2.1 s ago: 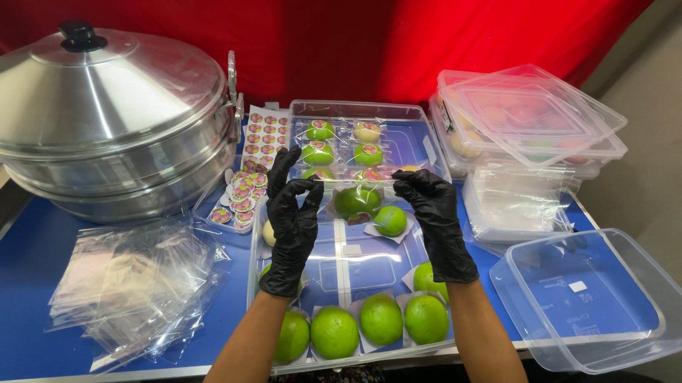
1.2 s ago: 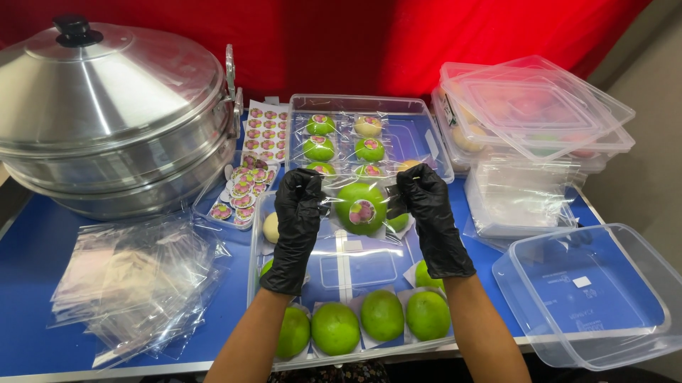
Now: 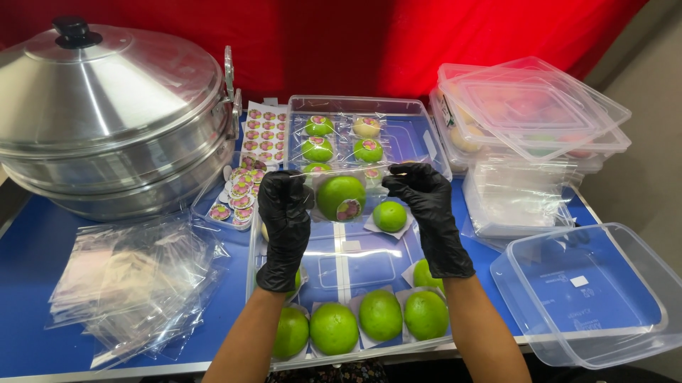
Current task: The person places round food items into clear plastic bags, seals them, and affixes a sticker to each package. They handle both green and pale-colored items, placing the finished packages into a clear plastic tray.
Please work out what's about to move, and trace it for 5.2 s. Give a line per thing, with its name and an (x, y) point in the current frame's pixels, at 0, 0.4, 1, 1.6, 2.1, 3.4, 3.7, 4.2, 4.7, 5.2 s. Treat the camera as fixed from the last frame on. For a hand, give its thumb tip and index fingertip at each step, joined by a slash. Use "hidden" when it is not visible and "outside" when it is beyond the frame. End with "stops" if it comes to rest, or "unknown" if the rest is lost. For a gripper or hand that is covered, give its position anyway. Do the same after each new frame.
green bun in clear bag with sticker: (341, 198) (338, 205) (328, 217) (366, 191) (353, 210) (439, 155) (428, 142) (424, 129) (414, 137) (408, 132)
left hand: (302, 183)/(295, 173) (302, 183)/(300, 178) (316, 180)/(310, 177) (337, 193)/(331, 188) (348, 210)/(338, 202) (390, 193)/(385, 192) (392, 202)/(386, 186) (389, 195)/(382, 181) stops
right hand: (385, 182)/(393, 165) (377, 189)/(395, 165) (350, 225)/(374, 145) (378, 188)/(419, 132) (372, 204)/(396, 149) (421, 155)/(455, 153) (417, 152)/(449, 139) (425, 154)/(433, 134) (392, 153)/(391, 133) (389, 171)/(389, 150)

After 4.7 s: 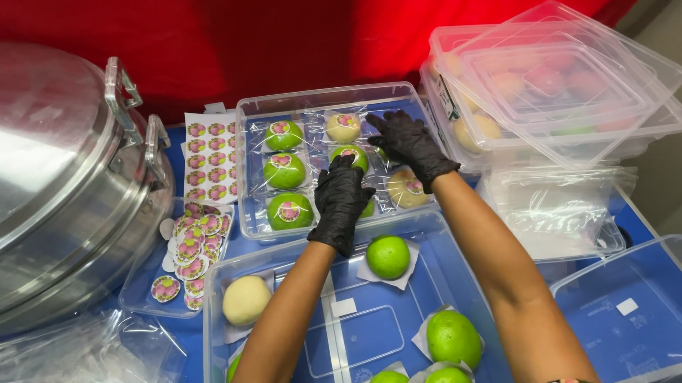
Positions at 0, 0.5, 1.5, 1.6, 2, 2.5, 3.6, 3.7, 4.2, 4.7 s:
green bun in clear bag with sticker: (388, 152) (378, 154) (352, 158) (357, 160) (363, 167) (371, 177) stops
empty clear plastic bag: hidden hidden hidden hidden hidden hidden (113, 295) (113, 295) (105, 303) (273, 214)
left hand: (371, 192)/(363, 179) (370, 191)/(358, 175) (376, 203)/(356, 152) (377, 203)/(359, 156) (372, 203)/(352, 155) (372, 173)/(338, 128) (184, 279)/(121, 247) (178, 273)/(134, 253) (123, 309)/(107, 290) (223, 172)/(227, 163)
right hand: (368, 140)/(365, 115) (368, 159)/(365, 134) (350, 135)/(333, 102) (359, 148)/(353, 131) (362, 164)/(356, 135) (384, 187)/(394, 166) (371, 265)/(355, 246) (366, 260)/(355, 240) (337, 267)/(327, 249) (376, 218)/(339, 152)

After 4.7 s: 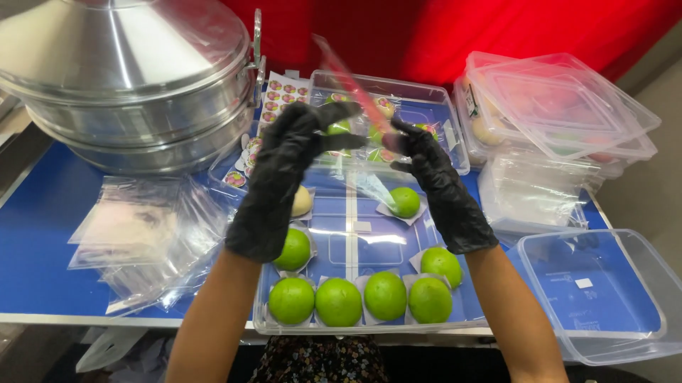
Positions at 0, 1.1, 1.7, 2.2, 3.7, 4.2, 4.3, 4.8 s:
empty clear plastic bag: (355, 128) (383, 176) (382, 178) (398, 163) (384, 168) (388, 167) stops
left hand: (316, 103)/(318, 99) (372, 168)/(374, 164) (381, 174)/(382, 163) (366, 166)/(380, 148) (351, 150)/(334, 129) (389, 162)/(385, 153) (400, 171)/(399, 154) (384, 172)/(392, 160)
right hand: (422, 157)/(397, 118) (399, 162)/(411, 144) (382, 170)/(393, 156) (446, 140)/(419, 147) (405, 160)/(406, 158) (408, 158)/(404, 159) (406, 161)/(403, 161) (390, 174)/(392, 172)

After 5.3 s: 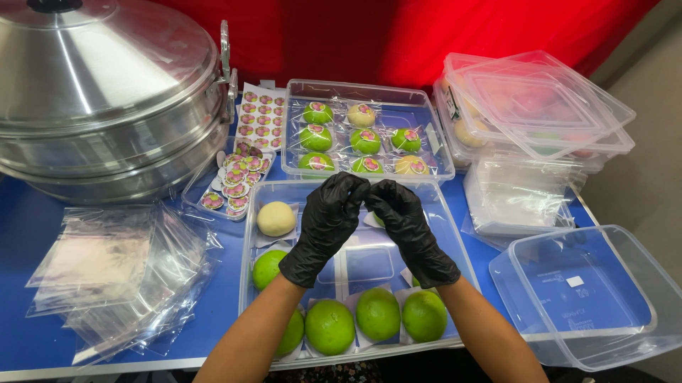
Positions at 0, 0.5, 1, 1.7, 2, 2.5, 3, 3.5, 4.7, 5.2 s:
empty clear plastic bag: (368, 199) (361, 185) (372, 177) (385, 172) (367, 195) (373, 201) (379, 185) (369, 188) (370, 202) (370, 213)
left hand: (354, 194)/(364, 191) (315, 178)/(311, 151) (346, 182)/(332, 146) (346, 180)/(350, 160) (359, 191)/(367, 175) (382, 200)/(385, 182) (365, 190)/(368, 171) (329, 163)/(343, 160) (368, 190)/(373, 175) (376, 200)/(380, 184)
right hand: (367, 199)/(369, 193) (395, 171)/(399, 170) (401, 177)/(407, 165) (418, 159)/(443, 150) (369, 192)/(370, 179) (379, 193)/(383, 177) (408, 174)/(401, 157) (399, 191)/(398, 184) (385, 184)/(386, 164) (378, 189)/(382, 178)

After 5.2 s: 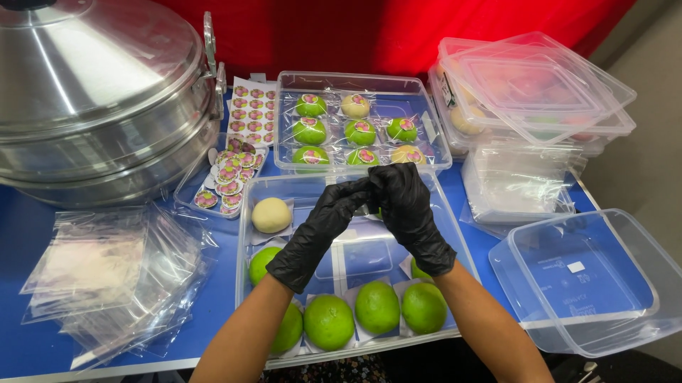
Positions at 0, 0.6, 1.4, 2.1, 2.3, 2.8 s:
empty clear plastic bag: (364, 205) (368, 216) (356, 212) (364, 222) (363, 220) (364, 209)
left hand: (370, 191)/(374, 175) (385, 214)/(384, 201) (351, 181)/(345, 173) (358, 197)/(346, 192) (341, 186)/(343, 192) (350, 193)/(337, 186)
right hand: (372, 181)/(375, 169) (366, 187)/(375, 169) (366, 180)/(370, 168) (388, 162)/(387, 165) (392, 162)/(391, 165) (391, 168)/(391, 168)

